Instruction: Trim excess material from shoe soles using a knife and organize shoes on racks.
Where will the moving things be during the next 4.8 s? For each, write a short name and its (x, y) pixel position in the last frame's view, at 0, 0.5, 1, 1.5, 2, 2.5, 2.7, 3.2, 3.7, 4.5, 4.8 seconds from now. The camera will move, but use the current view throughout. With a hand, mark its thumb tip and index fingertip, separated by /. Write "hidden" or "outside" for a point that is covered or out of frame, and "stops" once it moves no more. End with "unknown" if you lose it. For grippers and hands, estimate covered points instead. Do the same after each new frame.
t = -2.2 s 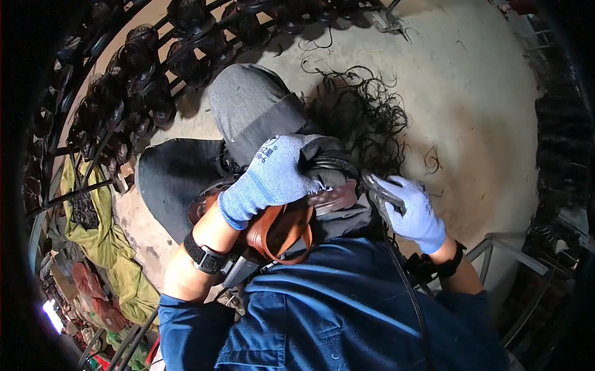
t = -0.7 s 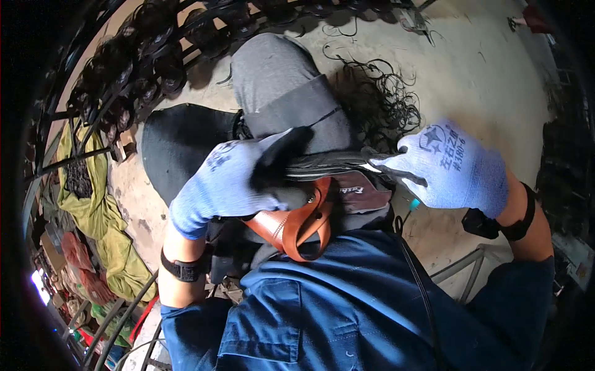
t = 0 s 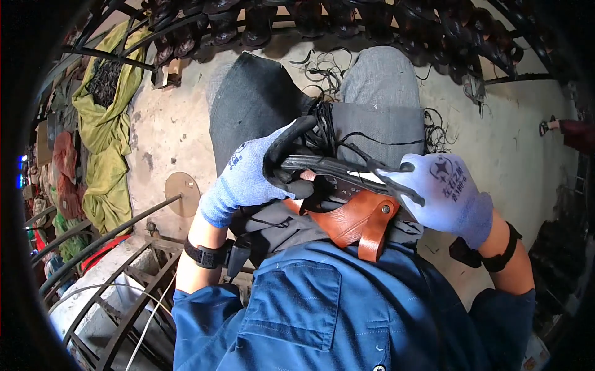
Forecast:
trimming knife: (374, 177) (302, 310) (392, 217) (454, 123) (383, 176) (397, 89) (408, 98) (429, 117) (403, 152) (352, 213) (350, 117)
brown sandal with black sole: (351, 197) (318, 326) (337, 272) (356, 209) (346, 198) (358, 193) (358, 192) (338, 192) (335, 194) (294, 185) (282, 96)
left hand: (309, 188)/(306, 121) (290, 328)/(276, 277) outside (310, 213)/(298, 162) (301, 194)/(290, 143) (309, 186)/(289, 118) (308, 183)/(294, 118) (285, 197)/(268, 135) (277, 199)/(267, 149) (301, 247)/(292, 230) (278, 135)/(279, 118)
right hand: (405, 195)/(386, 175) (326, 314)/(326, 311) outside (450, 132)/(447, 127) (414, 190)/(394, 174) (407, 112)/(398, 89) (421, 182)/(405, 151) (433, 137)/(426, 113) (439, 149)/(442, 143) (365, 238)/(367, 210) (353, 139)/(358, 93)

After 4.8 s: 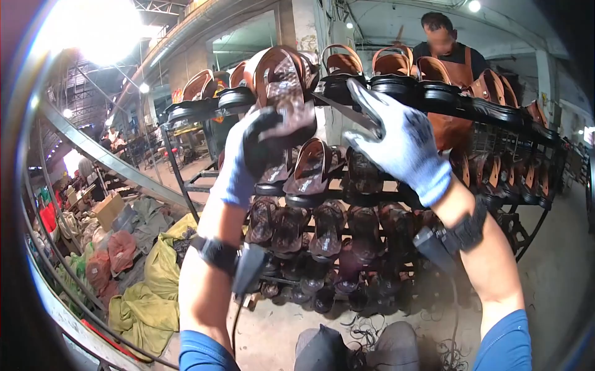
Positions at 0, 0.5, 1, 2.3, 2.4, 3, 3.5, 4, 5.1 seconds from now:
trimming knife: (349, 113) (339, 57) (401, 251) (356, 171) (358, 164) (396, 166) (441, 180) (477, 221) (470, 247)
brown sandal with black sole: (282, 93) (284, 51) hidden hidden hidden hidden hidden hidden hidden
brown sandal with black sole: (342, 72) (348, 36) (333, 179) (333, 200) (337, 198) (353, 190) (394, 199) (431, 224) (439, 250)
left hand: (277, 131)/(279, 114) (288, 109)/(292, 100) (272, 140)/(278, 122) (303, 168)/(302, 150) (305, 165)/(304, 145) (345, 167)/(341, 136) (393, 174)/(399, 144) (443, 216)/(457, 180) (449, 246)/(469, 176)
right hand: (352, 135)/(357, 90) (366, 72)/(357, 45) (423, 261)/(405, 252) (384, 189)/(365, 170) (388, 184)/(367, 165) (432, 193)/(408, 169) (465, 210)/(450, 184) (492, 249)/(486, 218) (490, 278)/(484, 255)

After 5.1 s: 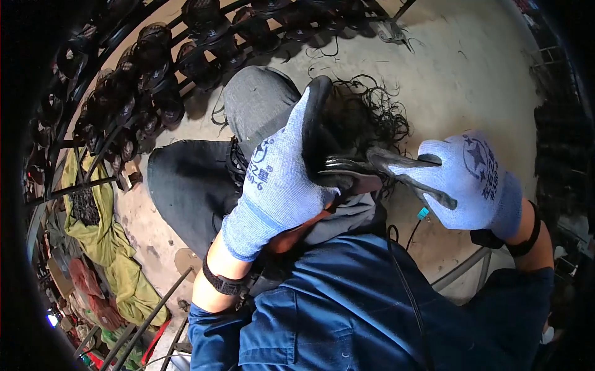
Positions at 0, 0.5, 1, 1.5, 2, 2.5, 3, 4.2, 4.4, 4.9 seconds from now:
trimming knife: (372, 167) (417, 93) (383, 199) (374, 186) (309, 192) (356, 181) (307, 195) (202, 167) (187, 160) (145, 168)
brown sandal with black sole: (325, 195) (325, 197) (308, 213) (302, 214) (297, 220) (288, 220) (280, 227) (179, 207) (183, 205) (186, 204)
left hand: (339, 182)/(317, 87) (347, 216)/(308, 111) (289, 208)/(314, 136) (299, 210)/(304, 138) (296, 212)/(280, 143) (276, 210)/(258, 145) (260, 240)/(240, 177) (144, 193)/(136, 159) (157, 183)/(145, 158) (161, 179)/(148, 159)
right hand: (423, 191)/(396, 170) (443, 156)/(421, 125) (423, 223)/(410, 204) (408, 202)/(388, 188) (362, 199)/(349, 188) (403, 196)/(378, 184) (344, 205)/(327, 192) (223, 176)/(200, 167) (213, 162)/(189, 158) (154, 157)/(144, 161)

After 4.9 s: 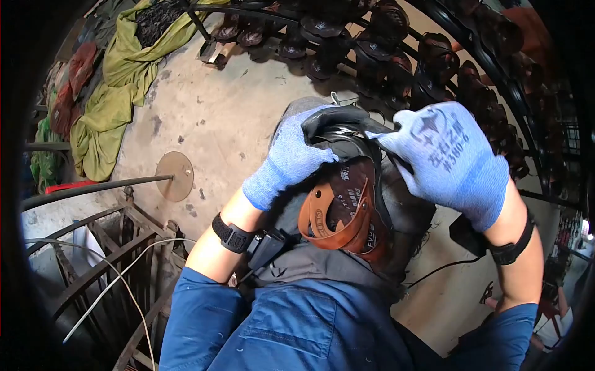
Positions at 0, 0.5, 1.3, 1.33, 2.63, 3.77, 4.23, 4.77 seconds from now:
trimming knife: (374, 139) (482, 219) (422, 280) (425, 279) (406, 272) (433, 210) hidden hidden
brown sandal with black sole: (346, 197) (445, 235) (410, 265) (410, 264) (392, 278) (419, 79) hidden hidden
left hand: (352, 153)/(353, 118) (442, 218)/(474, 201) (421, 248)/(436, 226) (421, 248)/(437, 226) (384, 279)/(415, 235) (386, 203)/(389, 130) unknown
right hand: (401, 156)/(387, 140) (476, 245)/(480, 222) (415, 296)/(426, 280) (417, 296)/(429, 280) (417, 294)/(416, 287) (437, 219)/(447, 196) unknown

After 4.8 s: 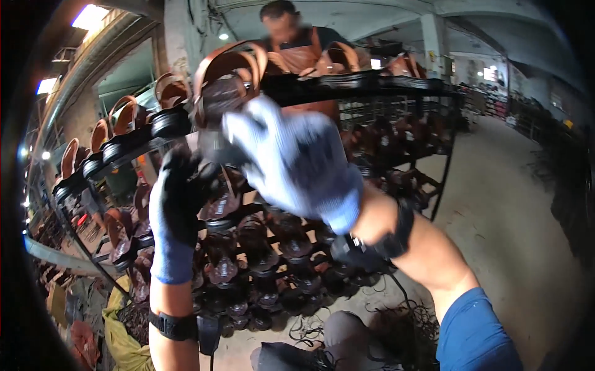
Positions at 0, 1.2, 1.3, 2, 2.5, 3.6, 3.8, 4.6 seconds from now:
trimming knife: (216, 144) (306, 355) (305, 352) (332, 342) (371, 335) (395, 358) (392, 355) (402, 364)
brown sandal with black sole: (228, 97) outside outside (325, 368) (353, 364) outside outside outside
left hand: (169, 167)/(170, 147) (282, 363)/(276, 353) (283, 360)/(276, 349) (312, 354)/(309, 339) (343, 352)/(345, 331) (388, 369)/(371, 331) outside/(356, 340) outside/(341, 349)
right hand: (252, 155)/(245, 130) (325, 361)/(311, 355) (324, 359)/(310, 353) (358, 342)/(341, 338) (393, 336)/(384, 334) (418, 359)/(410, 356) (414, 358)/(404, 355) (421, 362)/(411, 359)

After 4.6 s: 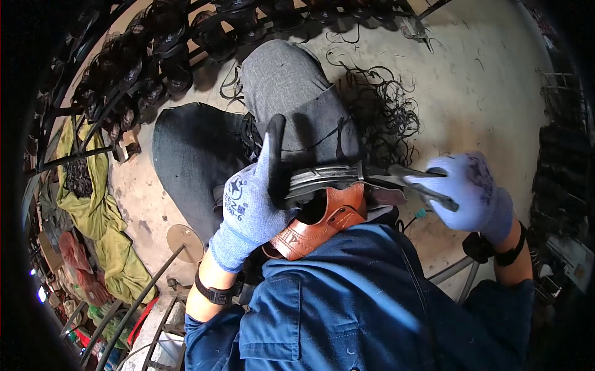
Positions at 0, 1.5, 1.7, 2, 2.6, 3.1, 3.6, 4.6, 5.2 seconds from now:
trimming knife: (390, 179) (379, 177) (377, 176) (345, 178) (238, 188) (233, 135) (173, 109) (398, 175) (390, 155)
brown sandal with black sole: (318, 202) (317, 207) (314, 207) (300, 214) (243, 214) (175, 174) (189, 166) (319, 189) (318, 199)
left hand: (299, 191)/(272, 114) (298, 194)/(275, 126) (298, 194)/(272, 126) (265, 227)/(245, 161) (207, 206)/(179, 161) (139, 150)/(148, 108) (167, 130)/(159, 103) (374, 151)/(377, 129) (353, 163)/(361, 135)
right hand: (425, 194)/(409, 178) (413, 196)/(390, 178) (411, 195)/(397, 181) (385, 188)/(384, 174) (280, 192)/(258, 183) (249, 146)/(230, 131) (205, 103)/(179, 102) (403, 190)/(402, 170) (417, 171)/(398, 153)

